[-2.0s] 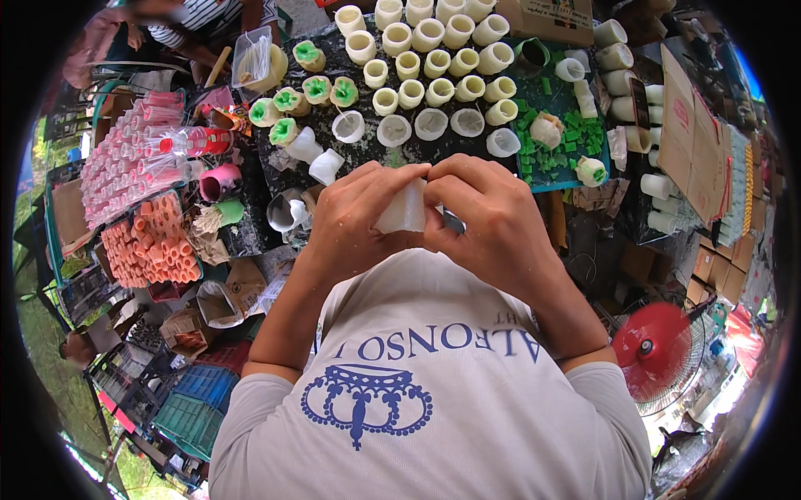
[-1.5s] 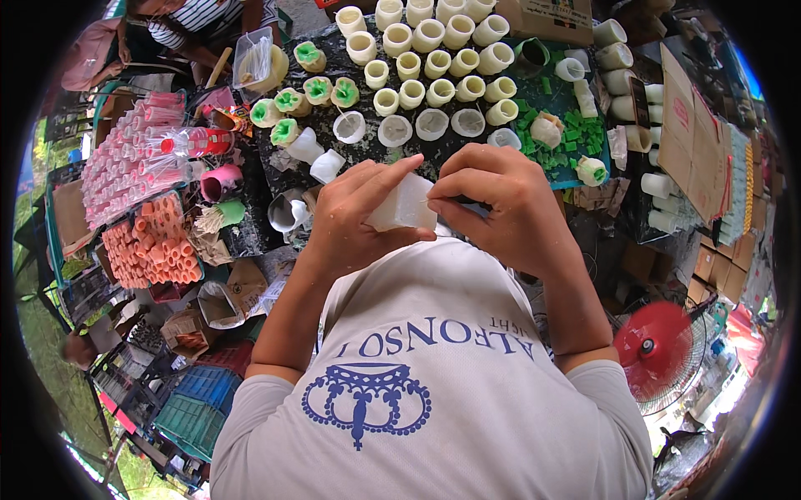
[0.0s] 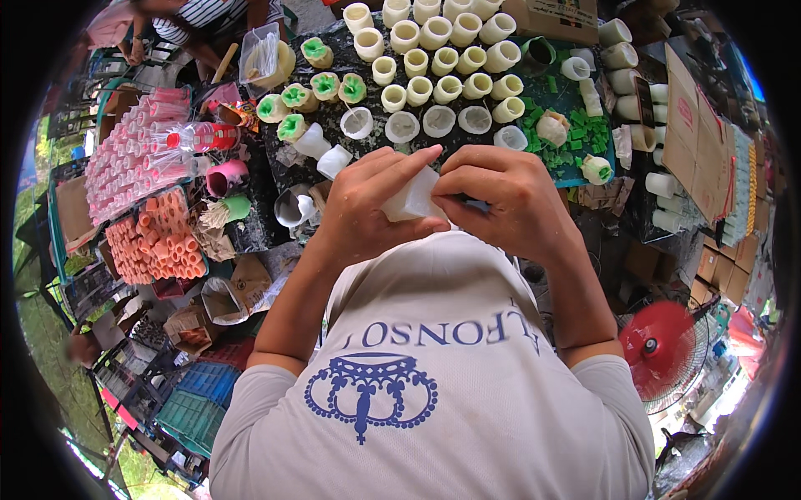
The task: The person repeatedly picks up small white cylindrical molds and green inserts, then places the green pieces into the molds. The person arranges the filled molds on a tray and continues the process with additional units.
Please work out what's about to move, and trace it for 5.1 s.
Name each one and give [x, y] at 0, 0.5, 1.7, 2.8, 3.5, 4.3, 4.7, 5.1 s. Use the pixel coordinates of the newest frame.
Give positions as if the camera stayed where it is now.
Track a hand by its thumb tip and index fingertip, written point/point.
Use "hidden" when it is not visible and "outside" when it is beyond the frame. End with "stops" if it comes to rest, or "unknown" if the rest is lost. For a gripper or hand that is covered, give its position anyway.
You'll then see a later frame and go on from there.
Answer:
white cylindrical mold: [414, 197] [414, 173] [402, 164] [395, 160] [426, 168] [467, 160] [471, 152] [476, 152]
white cylindrical mold: [334, 161] [334, 161] [334, 161] [334, 161] [334, 161] [325, 160] [336, 168] [409, 164]
left hand: [441, 229]/[443, 147] [431, 183]/[407, 142] [384, 140]/[415, 136] [382, 154]/[372, 134] [402, 150]/[425, 153] [335, 160]/[322, 172] [345, 166]/[324, 167] [416, 176]/[408, 165]
right hand: [445, 206]/[445, 195] [456, 156]/[453, 123] [421, 172]/[423, 157] [430, 191]/[435, 181] [438, 213]/[453, 142] [471, 172]/[470, 147] [478, 159]/[475, 137] [476, 192]/[487, 164]

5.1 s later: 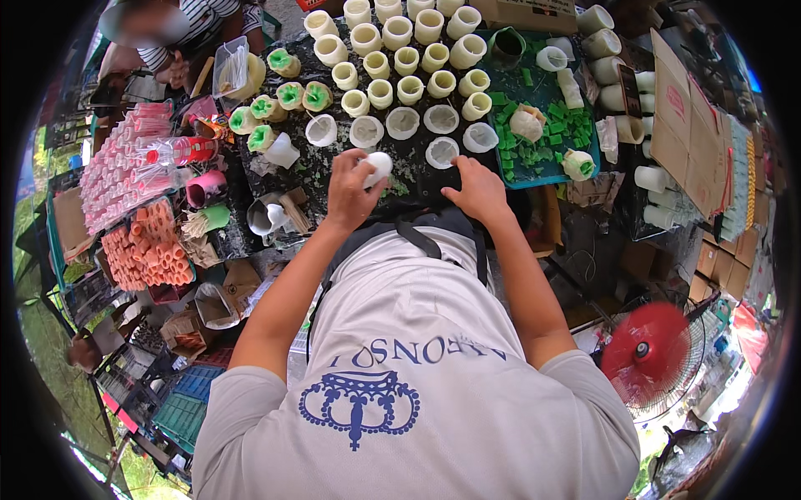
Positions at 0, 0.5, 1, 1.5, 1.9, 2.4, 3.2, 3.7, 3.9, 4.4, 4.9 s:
white cylindrical mold: [376, 167] [403, 162] [429, 187] [471, 202] [464, 193] [462, 197] [460, 194] [461, 193] [462, 192] [455, 189] [450, 180]
left hand: [382, 180]/[372, 170] [397, 181]/[397, 161] [391, 192]/[397, 170] [383, 189]/[381, 183] [369, 178]/[359, 163] [385, 148]/[356, 140] [375, 158]/[359, 150] [337, 156]/[327, 154] [378, 160]/[359, 156] [361, 157]/[351, 157] [376, 158]/[358, 155]
right hand: [446, 193]/[457, 164] [430, 194]/[431, 169] [444, 204]/[441, 200] [481, 226]/[478, 215] [475, 216]/[471, 206] [472, 220]/[469, 210] [468, 218]/[466, 209] [468, 215]/[467, 207] [469, 215]/[468, 207] [462, 213]/[461, 204] [457, 203]/[455, 194]

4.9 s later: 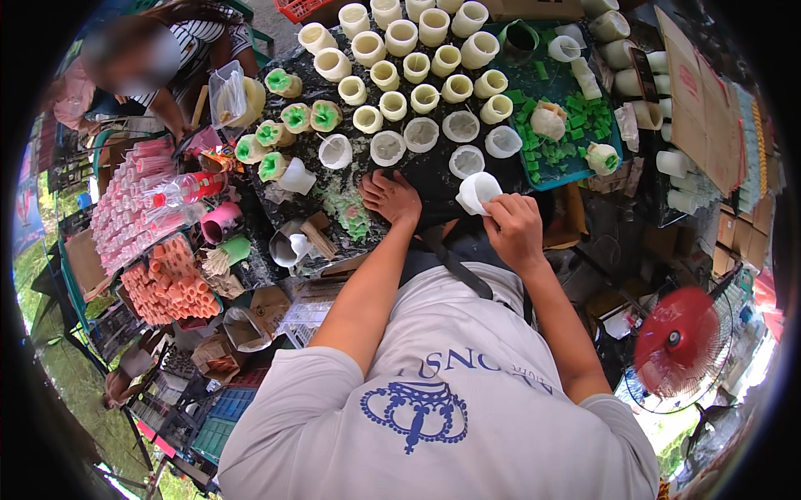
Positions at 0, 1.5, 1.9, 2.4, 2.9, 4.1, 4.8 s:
white cylindrical mold: [467, 161] [467, 161] [467, 161] [458, 165] [459, 163] [402, 245] [461, 175]
white cylindrical mold: [478, 192] [423, 174] stops
left hand: [395, 171]/[376, 170] [429, 197]/[405, 163] [435, 185]/[412, 156] [427, 189]/[416, 159] [420, 201]/[397, 174] [385, 224]/[396, 215] [446, 183]/[428, 155]
right hand: [487, 216]/[485, 207] [501, 161]/[506, 121] [499, 166]/[511, 129] [472, 172]/[459, 152] [471, 175]/[469, 164] [410, 265]/[384, 222] [473, 186]/[466, 162]

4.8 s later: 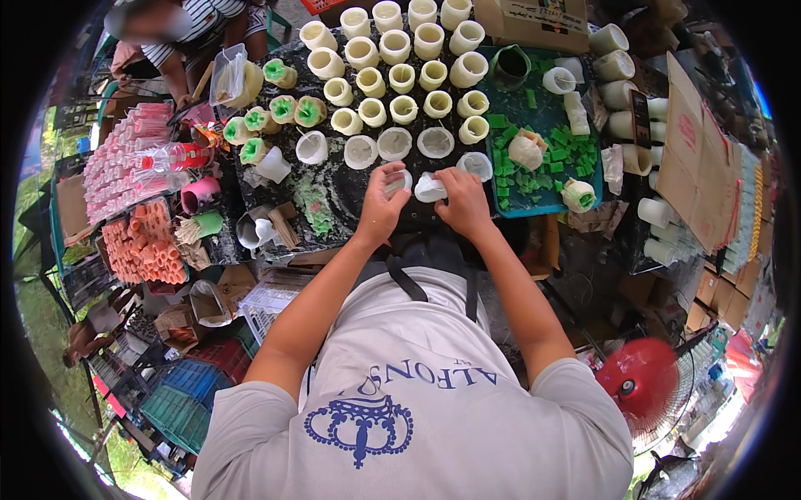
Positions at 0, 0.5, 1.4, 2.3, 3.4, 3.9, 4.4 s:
white cylindrical mold: [429, 189] [435, 172] [428, 170] stops
white cylindrical mold: [398, 182] [399, 180] [356, 232] [371, 183] stops
white cylindrical mold: [360, 151] [360, 151] [360, 151] [360, 151] [360, 151] [360, 151] [354, 173]
white cylindrical mold: [394, 144] [394, 144] [394, 144] [359, 211] [366, 197] [389, 144] [394, 137]
left hand: [411, 195]/[400, 164] [419, 185]/[381, 169] [355, 222]/[363, 219] [379, 241]/[337, 196] [346, 177]/[379, 174] [353, 162]/[341, 164] [350, 189]/[345, 162]
right hand: [440, 202]/[437, 177] [450, 190]/[445, 168] [361, 226]/[354, 191] [375, 193]/[369, 197] [373, 229]/[362, 177] [398, 155]/[400, 132] [372, 165]/[377, 143]

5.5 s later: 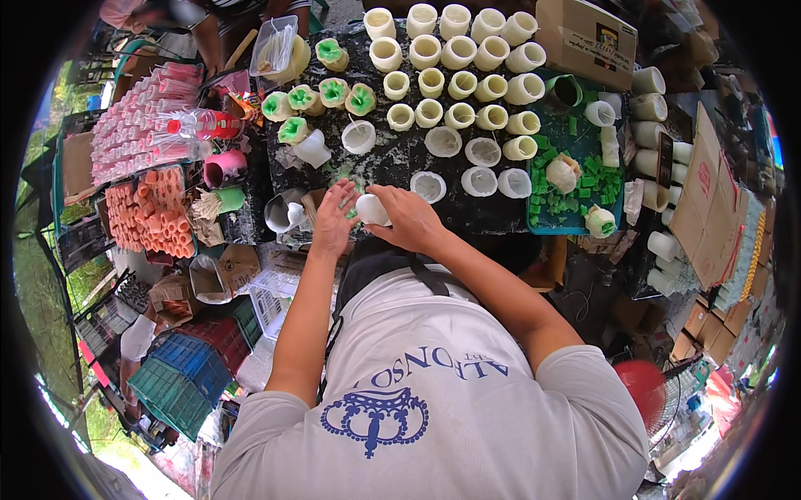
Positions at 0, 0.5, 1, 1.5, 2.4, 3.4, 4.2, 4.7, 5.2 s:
white cylindrical mold: [428, 187] [428, 187] [428, 187] [412, 196] hidden [424, 183] [436, 180] stops
white cylindrical mold: [372, 210] [360, 223] [393, 214] [454, 232] [385, 160] [409, 155] [398, 155] stops
left hand: [340, 189]/[349, 182] [351, 189]/[367, 189] [374, 182]/[383, 181] [404, 198]/[397, 158] [419, 197]/[413, 174] [401, 172]/[401, 161] [398, 176]/[393, 160] [396, 174]/[390, 155] [396, 167]/[390, 151]
right hand: [370, 235]/[366, 194] [354, 255]/[356, 196] [402, 229]/[407, 199] [463, 231]/[468, 226] [399, 170]/[389, 147] [429, 197]/[433, 179] [514, 197]/[531, 180] [584, 210]/[616, 222] [598, 145]/[614, 140]

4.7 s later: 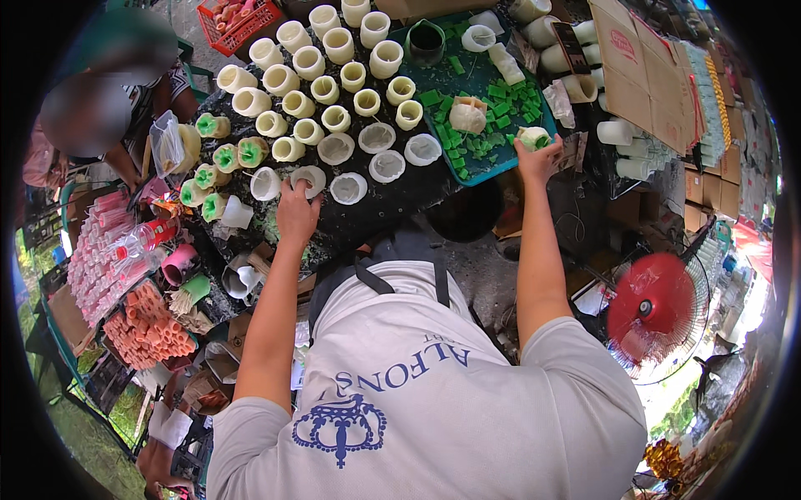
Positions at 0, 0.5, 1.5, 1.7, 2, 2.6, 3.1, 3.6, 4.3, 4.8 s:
white cylindrical mold: [265, 184] [265, 184] [265, 184] [265, 184] [265, 184] [265, 184] [265, 184] [265, 184] [257, 192] [396, 206]
white cylindrical mold: [478, 39] [478, 39] [365, 202] [325, 230] [320, 209] [316, 212] stops
white cylindrical mold: [486, 22] [486, 22] [486, 22] [486, 22] [486, 22] [486, 22] [486, 22] [481, 26] [447, 187] [432, 185]
left hand: [317, 198]/[304, 184] [314, 192]/[302, 181] [375, 232]/[335, 191] [349, 235]/[317, 213] [335, 214]/[307, 202] [332, 217]/[307, 201] [323, 226]/[288, 211] [271, 203]/[248, 195] [271, 198]/[246, 189] [394, 227]/[396, 194]
right hand: [515, 139]/[554, 134] [494, 70]/[507, 57] [375, 210]/[383, 203] [339, 236]/[341, 218] [359, 203]/[335, 179] [357, 192]/[341, 174] [480, 53]/[495, 41] [481, 36]/[481, 17] [436, 195]/[459, 162] [423, 201]/[441, 166]

